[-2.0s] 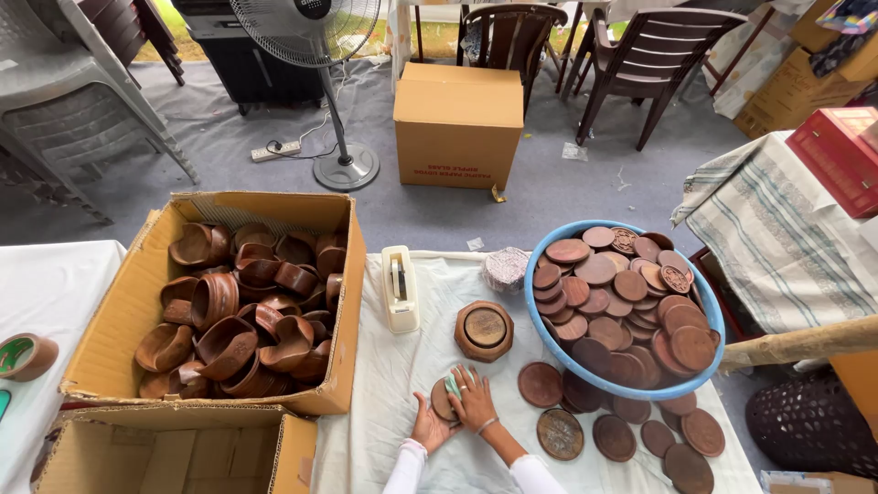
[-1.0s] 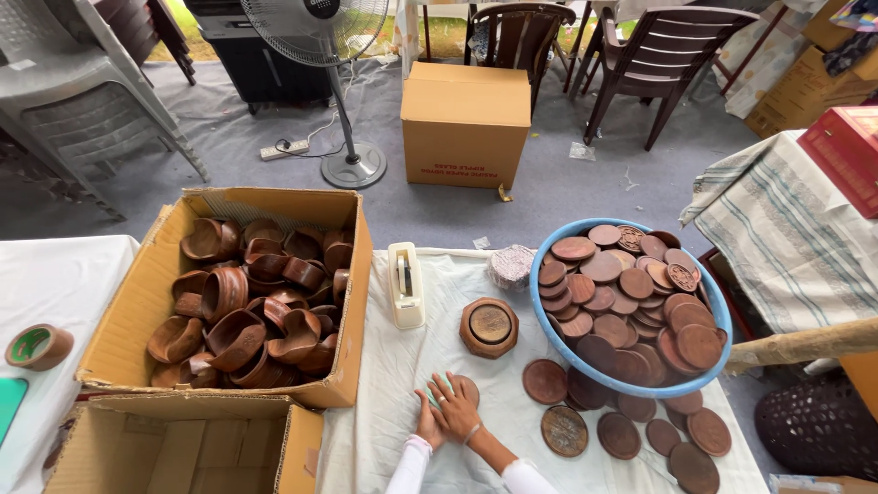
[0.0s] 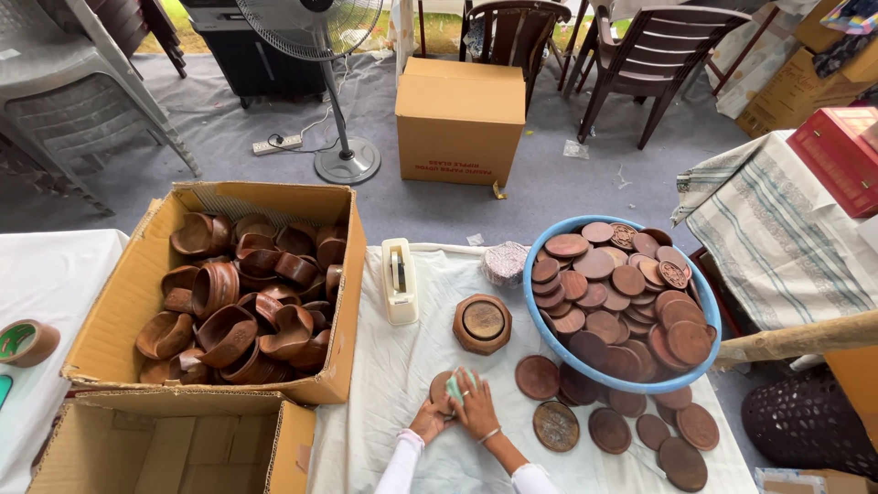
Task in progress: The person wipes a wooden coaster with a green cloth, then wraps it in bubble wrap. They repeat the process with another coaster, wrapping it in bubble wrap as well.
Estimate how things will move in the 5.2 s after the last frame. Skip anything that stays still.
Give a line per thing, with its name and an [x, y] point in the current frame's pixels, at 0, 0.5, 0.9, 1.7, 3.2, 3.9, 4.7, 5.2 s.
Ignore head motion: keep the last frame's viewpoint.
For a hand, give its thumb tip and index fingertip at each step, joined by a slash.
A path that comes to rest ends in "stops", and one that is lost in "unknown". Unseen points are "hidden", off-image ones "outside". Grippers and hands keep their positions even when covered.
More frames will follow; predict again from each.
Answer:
small green cloth: [456, 388] [429, 389] [459, 382] [471, 386] [471, 375] [435, 370] [456, 382] [443, 371]
left hand: [449, 388]/[454, 382] [455, 385]/[457, 368] [456, 394]/[452, 373] [457, 396]/[457, 381] [453, 394]/[461, 383] [450, 387]/[444, 383] [444, 397]/[444, 378] [443, 382]/[440, 369]
right hand: [451, 398]/[456, 370] [426, 396]/[421, 383] [463, 365]/[460, 364] [467, 382]/[468, 371] [481, 362]/[472, 371] [423, 371]/[425, 369] [469, 366]/[464, 365] [441, 377]/[442, 363]

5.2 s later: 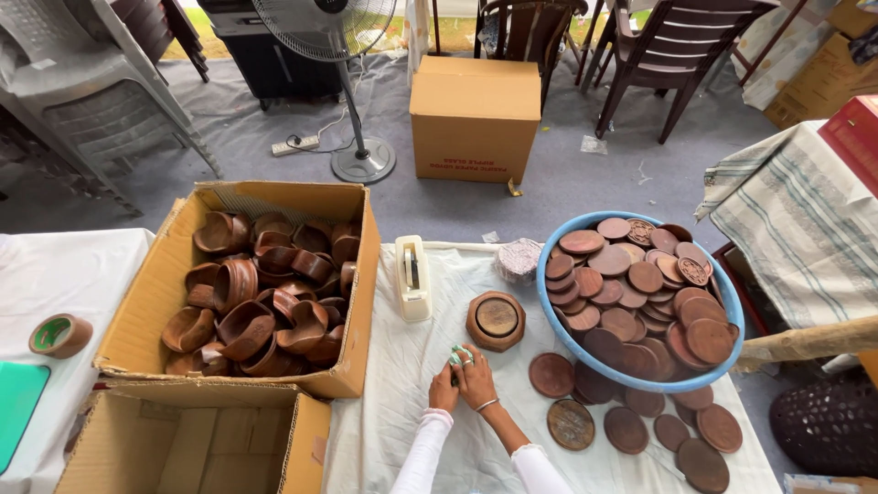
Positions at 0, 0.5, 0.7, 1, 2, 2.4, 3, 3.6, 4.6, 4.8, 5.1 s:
small green cloth: [458, 358] [471, 362] [459, 361] [467, 361] [484, 372] [467, 363] [474, 353] [473, 355] [477, 371] [476, 368] [463, 361]
left hand: [458, 370]/[454, 357] [468, 385]/[460, 369] [466, 384]/[464, 383] [470, 383]/[470, 376] [473, 388]/[464, 373] [471, 374]/[468, 381] [462, 375]/[464, 370] [464, 377]/[465, 371] [469, 384]/[468, 374] [467, 383]/[467, 375] [465, 375]/[465, 371]
right hand: [456, 364]/[457, 350] [469, 360]/[473, 347] [457, 373]/[455, 359] [464, 367]/[469, 353] [496, 354]/[489, 355] [462, 368]/[467, 357] [473, 354]/[472, 347] [467, 354]/[468, 349] [486, 357]/[479, 365] [485, 359]/[480, 358] [460, 365]/[460, 356]

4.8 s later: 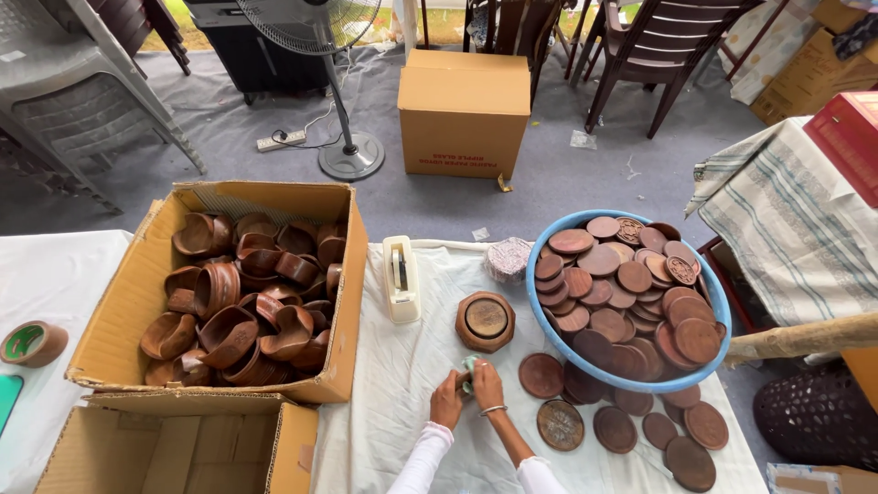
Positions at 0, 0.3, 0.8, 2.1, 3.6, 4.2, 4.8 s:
round carved wooden coaster: [462, 379] [456, 379] [468, 359] [452, 373] [454, 366] [454, 364] [434, 360]
small green cloth: [469, 370] [456, 364] [457, 383] [460, 370] [463, 361] [469, 362] [445, 366]
left hand: [460, 385]/[460, 377] [458, 377]/[458, 374] [434, 361]/[456, 359] [444, 372]/[453, 372] [440, 360]/[459, 377] [434, 359]/[453, 374] [413, 354]/[436, 372]
right hand: [478, 361]/[473, 359] [453, 368]/[453, 359] [460, 388]/[455, 374] [455, 382]/[447, 357] [451, 377]/[459, 356] [462, 379]/[465, 357] [429, 383]/[422, 357]

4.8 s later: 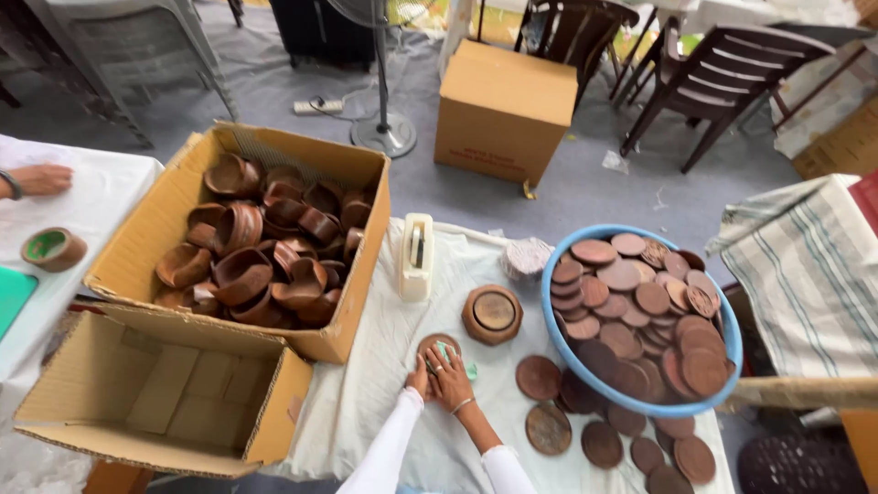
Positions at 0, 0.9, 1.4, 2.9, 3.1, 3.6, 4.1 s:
round carved wooden coaster: [439, 353] [458, 363] [455, 364] stops
small green cloth: [450, 361] [472, 351] [454, 356] [453, 351] [442, 348] [458, 349] [460, 356]
left hand: [419, 343]/[438, 366] [455, 370]/[457, 371] [445, 360]/[458, 368] [441, 355]/[454, 364] [434, 349]/[451, 364] [446, 357]/[454, 367] [447, 355]/[454, 367]
right hand: [431, 375]/[428, 348] [466, 357]/[472, 347] [454, 367]/[455, 344] [453, 366]/[454, 341] [440, 369]/[436, 343] [454, 362]/[458, 337] [458, 375]/[459, 349]

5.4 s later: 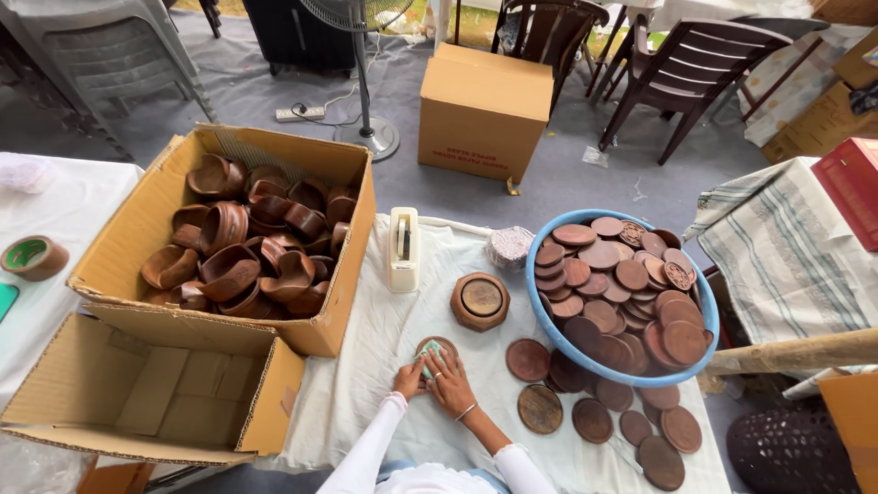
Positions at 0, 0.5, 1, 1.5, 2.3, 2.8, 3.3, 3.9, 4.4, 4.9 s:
small green cloth: [429, 358] [426, 342] [431, 349] [440, 348] [425, 351] [436, 354] [440, 342] [427, 361] [439, 346] [441, 350]
left hand: [423, 351]/[433, 364] [419, 350]/[432, 360] [424, 356]/[433, 366] [425, 356]/[437, 366] [426, 356]/[437, 365] [435, 367]/[437, 362] [440, 371]/[440, 363] stops
right hand: [428, 380]/[425, 354] [424, 359]/[423, 333] [429, 368]/[428, 344] [436, 363]/[439, 337] [427, 367]/[421, 344] [437, 368]/[434, 353] [441, 348]/[438, 335] [432, 367]/[424, 356] [437, 345]/[430, 335] [451, 358]/[438, 344]

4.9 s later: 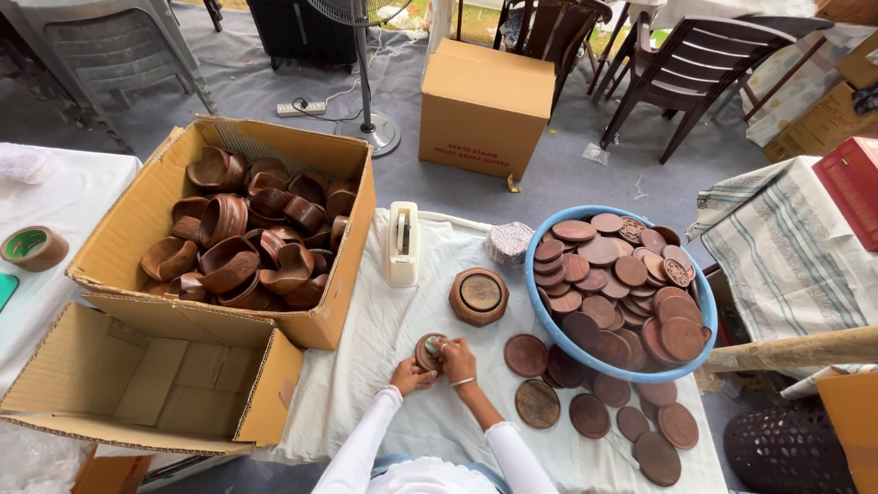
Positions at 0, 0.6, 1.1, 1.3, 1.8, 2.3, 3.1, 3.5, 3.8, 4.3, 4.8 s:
round carved wooden coaster: [432, 351] [436, 354] [432, 355] [437, 354] [431, 354] [435, 354] [434, 354] [433, 362] [432, 362] [440, 363] [453, 314]
small green cloth: [435, 346] [422, 363] [431, 343] [433, 352] [432, 341] [437, 365] [447, 345] [431, 357] [446, 357] [449, 359] [461, 366]
left hand: [436, 372]/[432, 361] [438, 379]/[430, 362] [436, 375]/[428, 361] [431, 373]/[428, 358] [436, 372]/[428, 358] [427, 355]/[429, 363] [433, 364]/[429, 355] [442, 370]/[432, 355] [440, 371]/[437, 349] [441, 367]/[443, 354] [454, 319]/[438, 302]
right hand: [445, 354]/[432, 339] [430, 375]/[416, 359] [434, 353]/[432, 332] [426, 367]/[426, 347] [434, 349]/[435, 326] [440, 366]/[439, 359] [448, 346]/[448, 328] [438, 369]/[421, 348] [449, 360]/[444, 337] [455, 368]/[449, 344] [460, 370]/[462, 353]

